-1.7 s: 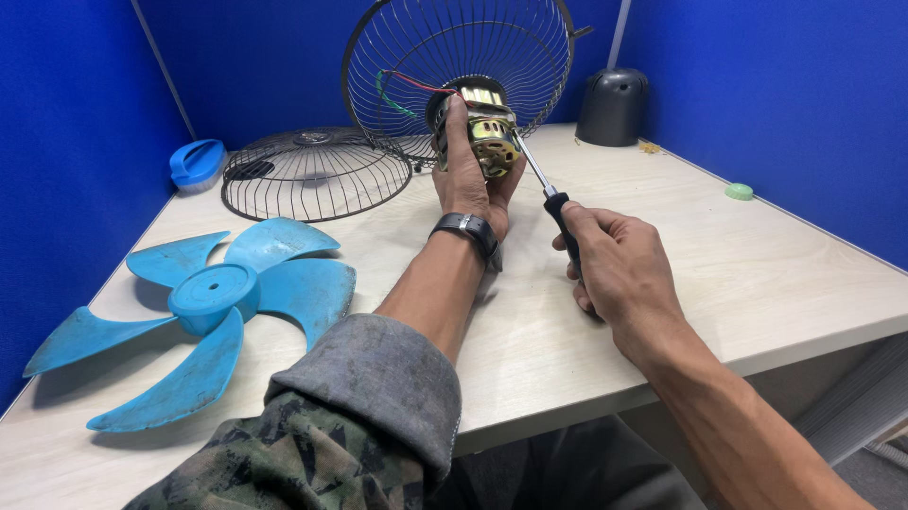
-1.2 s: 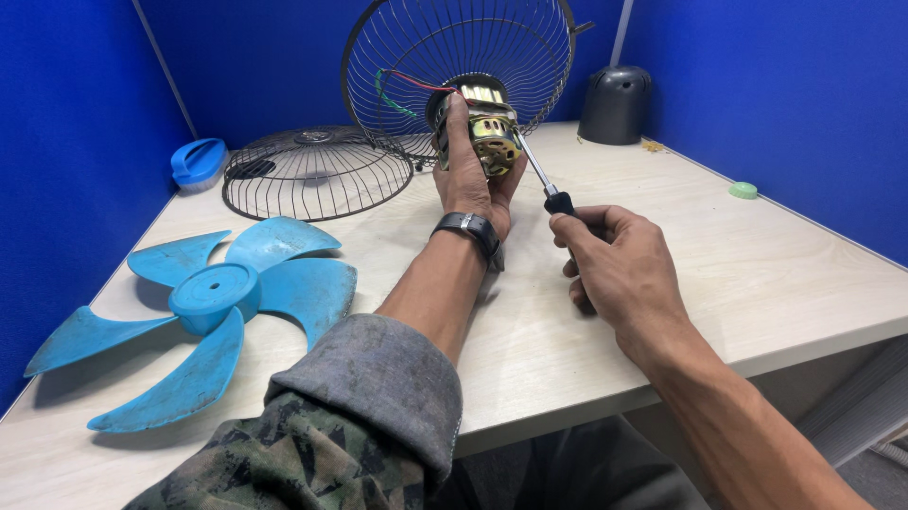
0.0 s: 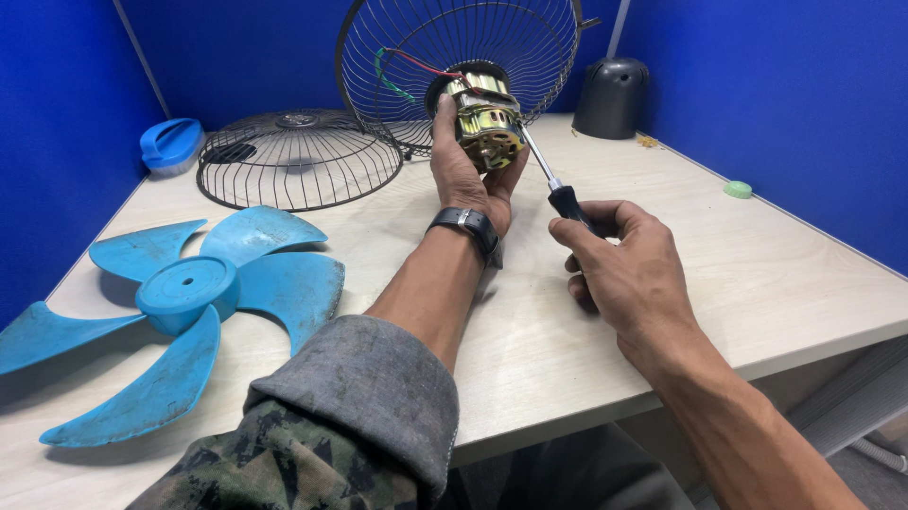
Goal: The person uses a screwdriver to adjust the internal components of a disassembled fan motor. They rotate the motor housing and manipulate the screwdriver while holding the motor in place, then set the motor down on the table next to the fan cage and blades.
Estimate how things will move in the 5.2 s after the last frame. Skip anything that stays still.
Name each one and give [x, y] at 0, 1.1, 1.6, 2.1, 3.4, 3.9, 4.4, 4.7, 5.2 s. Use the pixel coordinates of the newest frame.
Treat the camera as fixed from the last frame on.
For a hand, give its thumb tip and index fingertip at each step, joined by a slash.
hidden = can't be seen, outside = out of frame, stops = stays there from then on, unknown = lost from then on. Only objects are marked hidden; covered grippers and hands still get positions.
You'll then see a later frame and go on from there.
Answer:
right hand: [557, 225]/[570, 223] [547, 238]/[589, 212] [566, 212]/[561, 226] [557, 227]/[573, 223] [554, 242]/[582, 219] [564, 220]/[563, 225] [565, 218]/[564, 227] [550, 236]/[583, 213] [578, 215]/[563, 238]

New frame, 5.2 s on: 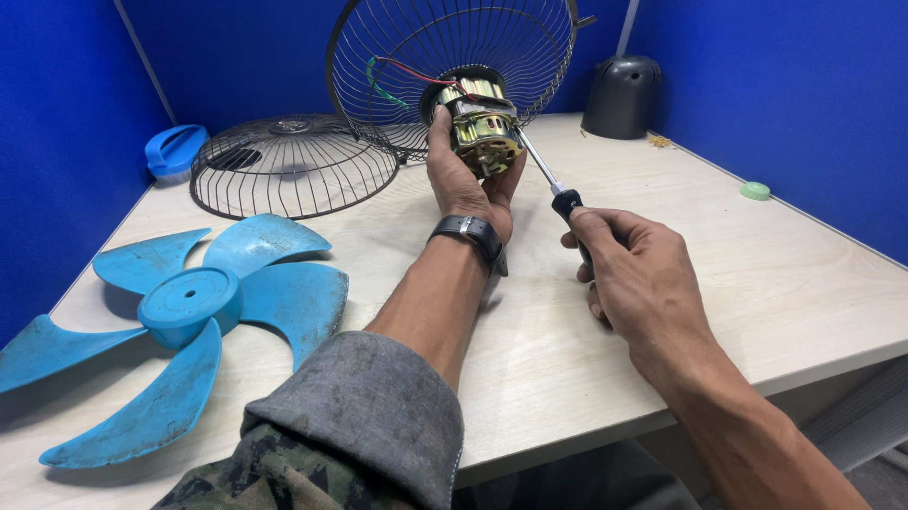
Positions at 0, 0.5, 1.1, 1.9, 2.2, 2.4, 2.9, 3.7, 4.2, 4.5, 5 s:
right hand: [580, 222]/[565, 244] [564, 233]/[581, 228] [560, 238]/[582, 227] [575, 221]/[567, 241] [553, 243]/[587, 218] [558, 238]/[578, 227] [554, 248]/[582, 226] [553, 245]/[580, 225] [559, 236]/[586, 226] [564, 231]/[583, 229] [553, 246]/[585, 224]

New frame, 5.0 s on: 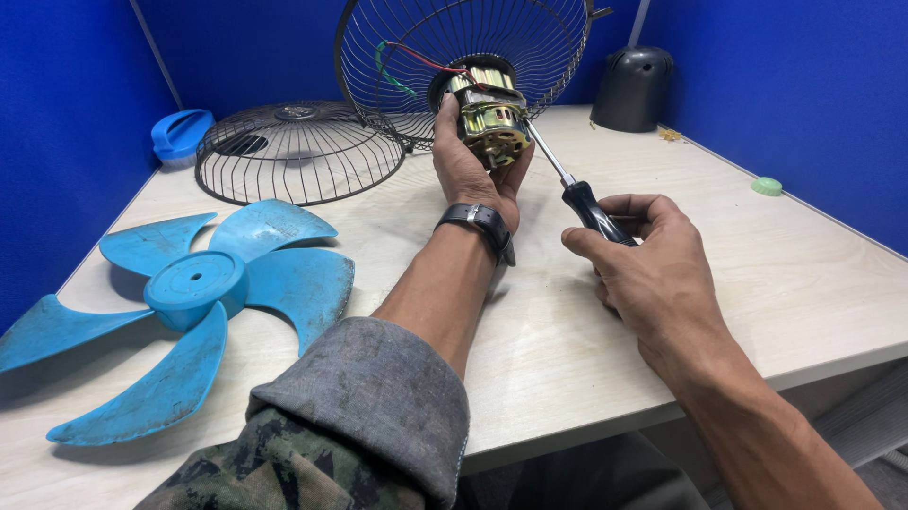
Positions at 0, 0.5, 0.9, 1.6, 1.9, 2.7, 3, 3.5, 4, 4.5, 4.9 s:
right hand: [565, 236]/[598, 216] [584, 200]/[577, 224] [581, 215]/[588, 222] [585, 212]/[583, 231] [587, 211]/[582, 218] [579, 213]/[586, 217] [561, 216]/[588, 219] [575, 203]/[588, 213] [587, 210]/[571, 235] [569, 220]/[589, 218] [589, 209]/[581, 220]

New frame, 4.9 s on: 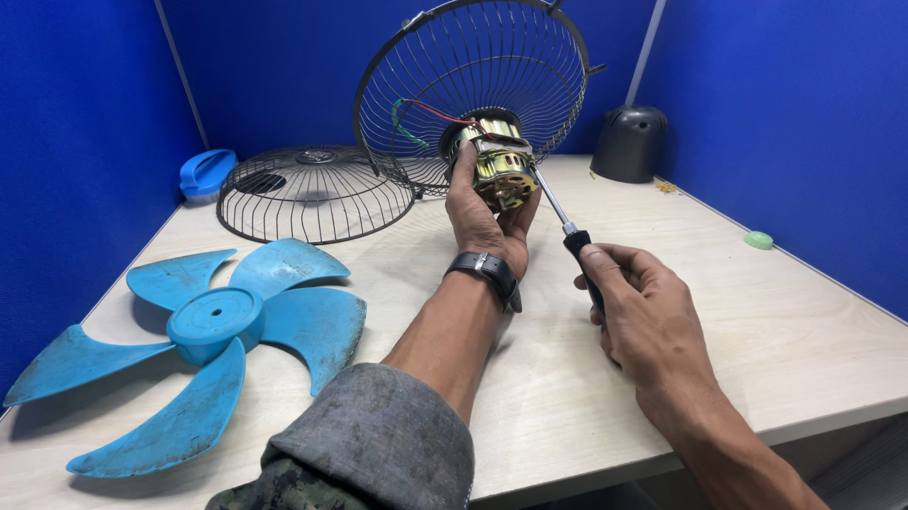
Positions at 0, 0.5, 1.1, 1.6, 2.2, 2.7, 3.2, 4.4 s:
right hand: [592, 260]/[585, 269] [584, 257]/[582, 280] [568, 283]/[596, 271] [592, 253]/[584, 274] [591, 263]/[573, 292] [587, 272]/[583, 284] [567, 290]/[597, 272] [594, 252]/[580, 279]

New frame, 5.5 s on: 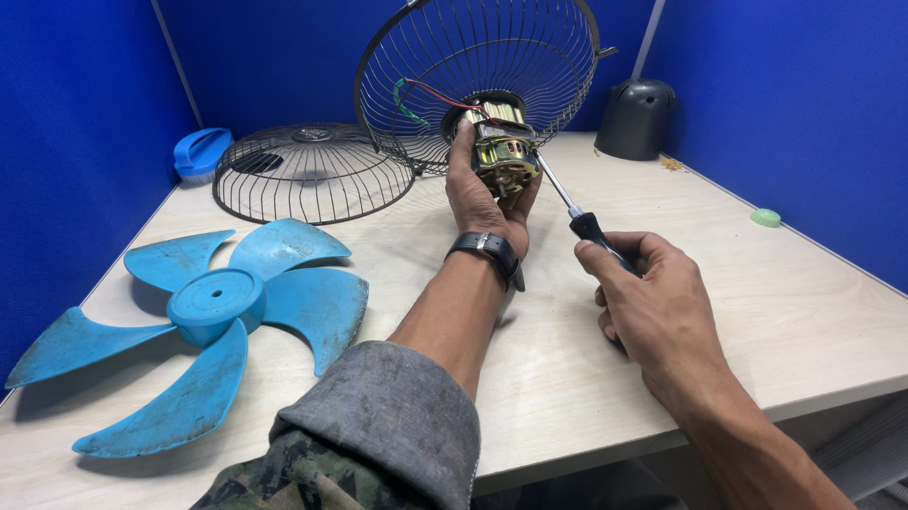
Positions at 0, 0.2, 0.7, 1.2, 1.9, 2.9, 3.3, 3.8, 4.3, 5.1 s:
right hand: [588, 256]/[598, 263] [590, 235]/[583, 266] [594, 246]/[584, 268] [580, 255]/[599, 253] [590, 247]/[590, 261] [587, 243]/[600, 246] [593, 241]/[585, 264] [570, 268]/[604, 249] [594, 234]/[584, 254] [573, 254]/[606, 242]

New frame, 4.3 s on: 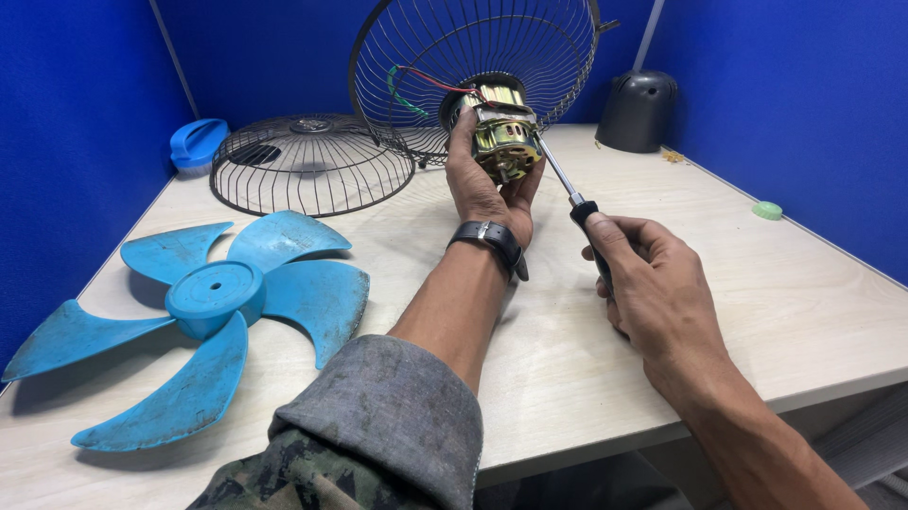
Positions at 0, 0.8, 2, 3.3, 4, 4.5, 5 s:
left hand: [462, 108]/[490, 122] [462, 110]/[487, 120] [463, 112]/[487, 125] [461, 111]/[488, 122] [458, 112]/[485, 125] [455, 125]/[486, 127] [450, 111]/[487, 119]
right hand: [596, 223]/[585, 244] [574, 244]/[608, 232] [600, 230]/[582, 258] [594, 233]/[587, 252] [600, 233]/[580, 267] [582, 245]/[602, 231] [589, 237]/[607, 226]

